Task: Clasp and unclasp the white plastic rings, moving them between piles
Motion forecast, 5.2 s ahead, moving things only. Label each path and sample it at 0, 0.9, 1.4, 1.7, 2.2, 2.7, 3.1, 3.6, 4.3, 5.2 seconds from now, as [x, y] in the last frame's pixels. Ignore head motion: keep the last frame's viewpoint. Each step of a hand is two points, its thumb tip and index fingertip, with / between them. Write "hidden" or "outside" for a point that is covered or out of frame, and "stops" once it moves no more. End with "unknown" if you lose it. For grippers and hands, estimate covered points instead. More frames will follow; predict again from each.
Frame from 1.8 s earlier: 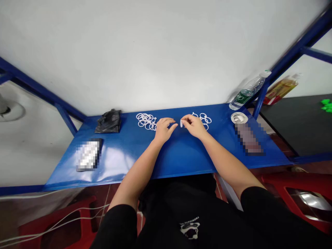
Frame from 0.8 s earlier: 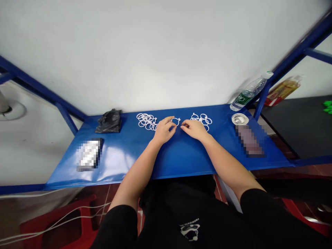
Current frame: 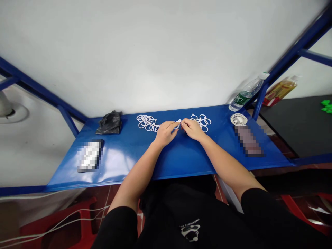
white plastic ring: [176, 125] [176, 124] [176, 127] [176, 128] [200, 115] hidden hidden hidden hidden hidden
white plastic ring: hidden hidden hidden hidden hidden [162, 128] [163, 122] [173, 123] [178, 131] [199, 116]
left hand: [177, 128]/[179, 123] [178, 129]/[178, 127] [176, 127]/[176, 128] [177, 126]/[177, 128] [164, 125]/[158, 121] [160, 122]/[159, 124] [166, 125]/[165, 124] [175, 126]/[175, 127] [179, 127]/[178, 127] [166, 126]/[164, 123]
right hand: [181, 123]/[181, 128] [180, 123]/[179, 124] [179, 127]/[177, 129] [178, 127]/[178, 129] [197, 111]/[197, 109] [188, 118]/[187, 119] [184, 122]/[183, 123] [181, 124]/[178, 120] [179, 127]/[178, 127] [195, 115]/[193, 114]

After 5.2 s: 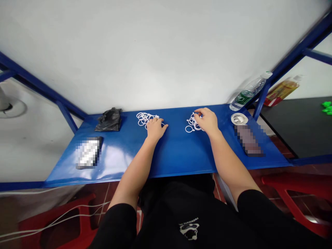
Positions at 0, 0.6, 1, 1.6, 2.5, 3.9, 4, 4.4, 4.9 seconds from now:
white plastic ring: hidden [159, 116] [175, 124] [177, 124] hidden hidden hidden hidden hidden
white plastic ring: hidden hidden [161, 124] [161, 124] [169, 124] [176, 129] [176, 129] [178, 129] [198, 129]
left hand: [166, 125]/[164, 121] [166, 121]/[165, 119] [176, 125]/[177, 121] [177, 126]/[177, 125] [171, 123]/[172, 122] [177, 125]/[178, 127] [176, 125]/[178, 127] [177, 126]/[179, 127] [162, 122]/[163, 121]
right hand: [196, 114]/[194, 113] [181, 124]/[179, 123] [179, 124]/[177, 123] [180, 125]/[177, 126] [183, 122]/[182, 122] [180, 127]/[179, 128] [180, 127]/[179, 129] [178, 126]/[181, 128] [209, 104]/[208, 107]

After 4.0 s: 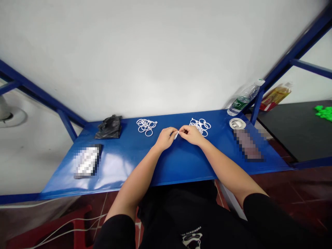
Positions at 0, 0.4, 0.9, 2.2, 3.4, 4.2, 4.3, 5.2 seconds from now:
white plastic ring: [176, 135] [178, 135] [198, 135] hidden hidden hidden hidden hidden
white plastic ring: hidden hidden hidden [176, 125] [176, 131] [201, 117] [204, 119] hidden
white plastic ring: hidden hidden hidden [165, 129] [165, 129] [165, 129] [165, 129] [176, 126]
left hand: [177, 131]/[178, 133] [177, 131]/[179, 132] [162, 128]/[163, 127] [173, 128]/[173, 123] [177, 130]/[177, 131] [161, 126]/[160, 123] [159, 126]/[156, 123] [176, 131]/[178, 130]
right hand: [180, 133]/[179, 135] [178, 132]/[181, 133] [208, 111]/[207, 113] [178, 127]/[178, 130] [178, 130]/[176, 132] [203, 114]/[202, 112] [205, 113]/[204, 112] [182, 126]/[180, 125]

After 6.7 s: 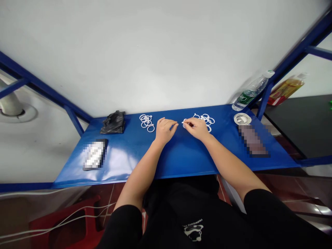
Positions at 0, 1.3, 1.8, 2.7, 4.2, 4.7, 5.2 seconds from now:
white plastic ring: hidden [178, 127] [187, 118] hidden hidden hidden hidden
white plastic ring: hidden hidden hidden [158, 122] [177, 126] [181, 125] [195, 117]
white plastic ring: hidden hidden hidden hidden [153, 125] [153, 125] [161, 126]
left hand: [177, 124]/[177, 124] [180, 126]/[178, 127] [178, 125]/[176, 122] [159, 123]/[163, 121] [177, 129]/[181, 127] [179, 128]/[181, 124] [167, 124]/[167, 121]
right hand: [185, 123]/[183, 124] [181, 127]/[179, 129] [190, 118]/[188, 117] [181, 127]/[179, 127] [181, 124]/[178, 123] [185, 123]/[183, 124] [195, 114]/[193, 115]

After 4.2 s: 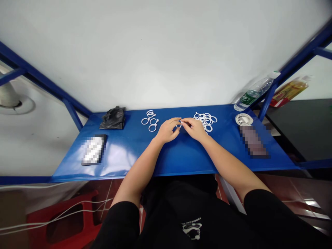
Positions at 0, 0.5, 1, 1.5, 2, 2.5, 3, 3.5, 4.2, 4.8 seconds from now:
white plastic ring: [178, 124] [182, 124] [197, 116] hidden hidden hidden hidden hidden hidden hidden
white plastic ring: [154, 122] [154, 122] [162, 124] [170, 125] [175, 129] [174, 127] [181, 119] hidden hidden hidden
white plastic ring: [153, 128] [153, 128] [153, 128] [153, 128] [153, 128] [153, 128] hidden hidden [172, 128] [175, 131]
left hand: [178, 128]/[182, 125] [180, 127]/[182, 123] [168, 122]/[167, 118] [169, 124]/[172, 119] [175, 124]/[176, 124] [174, 121]/[175, 122] [166, 117]/[166, 118] [160, 120]/[157, 117] [170, 125]/[172, 125] [177, 132]/[179, 129]
right hand: [183, 123]/[179, 121] [186, 122]/[184, 122] [197, 113]/[195, 113] [179, 130]/[179, 126] [179, 131]/[179, 127] [178, 129]/[177, 130] [183, 121]/[182, 126] [203, 113]/[200, 107] [179, 129]/[177, 123] [180, 132]/[178, 131]

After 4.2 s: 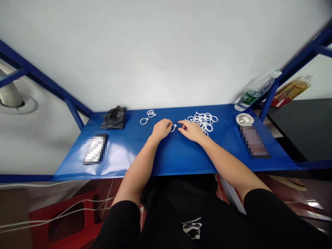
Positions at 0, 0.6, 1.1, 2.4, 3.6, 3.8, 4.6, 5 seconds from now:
white plastic ring: [172, 128] [175, 130] [176, 126] [192, 115] hidden hidden hidden hidden
white plastic ring: [144, 121] [144, 121] [144, 121] [144, 121] [173, 128] [171, 126] hidden hidden
white plastic ring: [151, 115] [151, 115] [151, 115] hidden [176, 126] [175, 120] stops
white plastic ring: [150, 112] [150, 112] [150, 112] [150, 112] [178, 129] [176, 127] stops
left hand: [170, 125]/[172, 125] [177, 131]/[179, 129] [178, 127]/[179, 127] [165, 117]/[163, 115] [175, 128]/[176, 128] [174, 124]/[175, 125] [179, 127]/[179, 126] [177, 126]/[178, 128]
right hand: [179, 129]/[177, 123] [180, 132]/[178, 131] [180, 128]/[178, 128] [195, 113]/[195, 108] [179, 133]/[176, 126] [178, 132]/[174, 124] [180, 124]/[180, 129] [179, 127]/[178, 127]

